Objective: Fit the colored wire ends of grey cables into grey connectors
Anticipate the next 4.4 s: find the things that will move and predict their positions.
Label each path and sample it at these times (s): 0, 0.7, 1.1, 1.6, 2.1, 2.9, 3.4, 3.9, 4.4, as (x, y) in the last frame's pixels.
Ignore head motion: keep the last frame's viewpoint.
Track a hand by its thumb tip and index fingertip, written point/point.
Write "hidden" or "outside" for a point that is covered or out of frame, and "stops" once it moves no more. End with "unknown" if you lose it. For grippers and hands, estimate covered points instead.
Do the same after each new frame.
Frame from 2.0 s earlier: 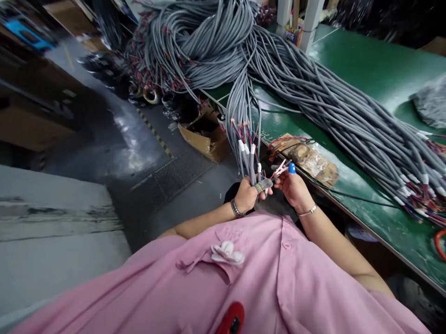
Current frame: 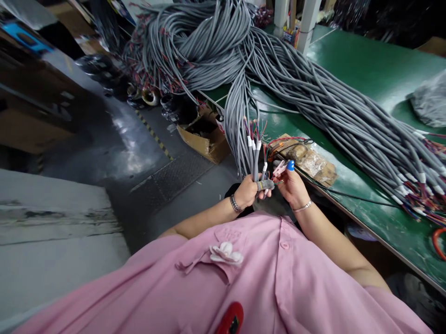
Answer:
bunch of grey cables with colored wire ends: (254, 160) (249, 160) (252, 159) (247, 169) (257, 175) (251, 168) (257, 172) (257, 171) (249, 162)
left hand: (275, 182)/(272, 188) (271, 183)/(267, 189) (272, 179)/(270, 186) (265, 194)/(263, 196) (268, 198)/(264, 202) (268, 188)/(264, 195) (271, 194)/(268, 198) (273, 193)/(268, 198) (270, 185)/(266, 191)
right hand: (291, 162)/(281, 169) (289, 165)/(279, 171) (291, 160)/(281, 168) (287, 172)/(276, 180) (268, 193)/(269, 189) (276, 187)/(274, 187) (270, 188)/(270, 190) (270, 188)/(270, 189) (292, 169)/(279, 175)

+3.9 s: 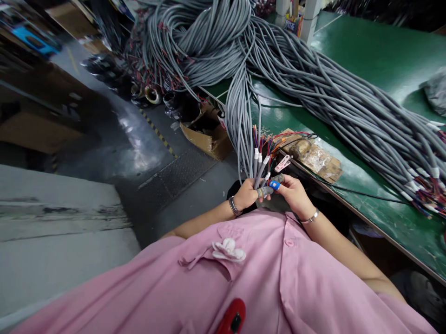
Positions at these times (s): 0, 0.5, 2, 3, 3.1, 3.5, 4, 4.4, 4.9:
bunch of grey cables with colored wire ends: (259, 167) (250, 159) (253, 154) (251, 157) (250, 155) (253, 154) (255, 153) (250, 158) (251, 156)
left hand: (275, 190)/(271, 195) (272, 182)/(268, 188) (275, 177)/(272, 182) (272, 180)/(268, 186) (273, 179)/(269, 184) (275, 176)/(270, 181) (274, 176)/(272, 183) (273, 181)/(267, 186) (275, 175)/(271, 181)
right hand: (272, 184)/(273, 186) (295, 165)/(281, 171) (296, 159)/(284, 166) (294, 159)/(282, 164) (291, 160)/(281, 164) (291, 157)/(282, 162) (293, 157)/(282, 163) (297, 159)/(283, 165) (294, 159)/(282, 165)

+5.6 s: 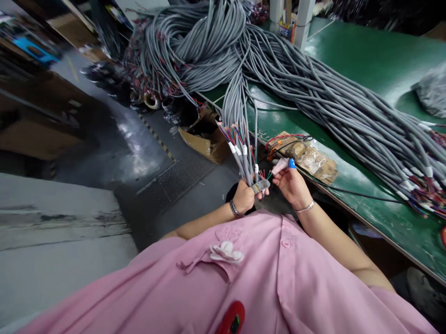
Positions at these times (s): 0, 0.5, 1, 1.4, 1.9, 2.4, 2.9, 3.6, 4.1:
bunch of grey cables with colored wire ends: (245, 162) (248, 159) (250, 158) (251, 159) (246, 163) (250, 167) (240, 168) (256, 175) (253, 168)
left hand: (268, 182)/(266, 186) (272, 181)/(269, 185) (271, 178)/(270, 184) (272, 180)/(270, 186) (268, 184)/(265, 190) (268, 188)/(268, 189) (261, 184)/(265, 189) (274, 194)/(267, 201) (274, 187)/(268, 191)
right hand: (291, 160)/(279, 167) (287, 162)/(279, 166) (286, 163)/(279, 164) (288, 164)/(279, 166) (291, 165)/(282, 172) (278, 179)/(273, 178) (271, 190)/(273, 188) (271, 188)/(272, 187) (271, 184)/(274, 183)

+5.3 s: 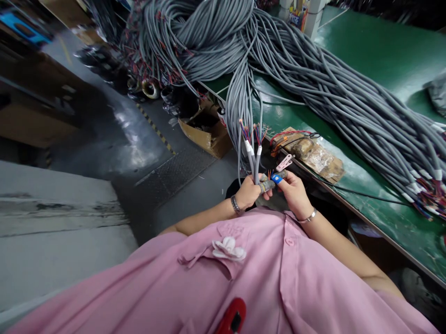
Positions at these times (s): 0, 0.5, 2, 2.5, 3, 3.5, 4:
bunch of grey cables with colored wire ends: (254, 161) (252, 159) (266, 154) (260, 154) stops
right hand: (274, 176)/(276, 180) (281, 176)/(277, 179) (296, 157)/(282, 163) (294, 160)/(283, 164) (293, 159)/(284, 162) (299, 158)/(284, 164) (296, 162)/(284, 167)

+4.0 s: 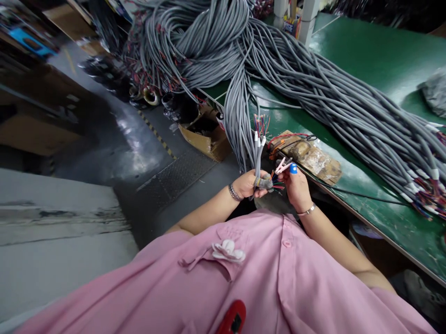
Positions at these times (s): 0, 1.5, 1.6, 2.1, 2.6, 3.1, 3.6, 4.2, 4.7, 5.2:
bunch of grey cables with colored wire ends: (258, 156) (261, 157) (260, 158) (252, 161) (256, 162) (248, 161) (250, 160) (248, 163) stops

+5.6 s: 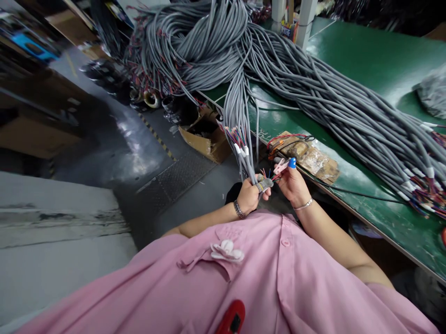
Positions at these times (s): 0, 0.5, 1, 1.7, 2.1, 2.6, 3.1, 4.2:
bunch of grey cables with colored wire ends: (246, 162) (253, 173) (269, 179) (256, 174) (244, 167) (246, 169) (244, 169) (242, 168)
left hand: (272, 181)/(268, 186) (274, 189)/(269, 196) (280, 200)/(274, 202) (274, 195)/(270, 202) (269, 183)/(269, 190) (269, 184)/(270, 191) (267, 182)/(269, 190) (267, 181)/(267, 188)
right hand: (291, 159)/(280, 164) (279, 181)/(278, 182) (271, 188)/(270, 189) (269, 185)/(272, 188) (269, 179)/(273, 183) (267, 178)/(270, 181) (268, 178)/(274, 182) (276, 182)/(275, 183)

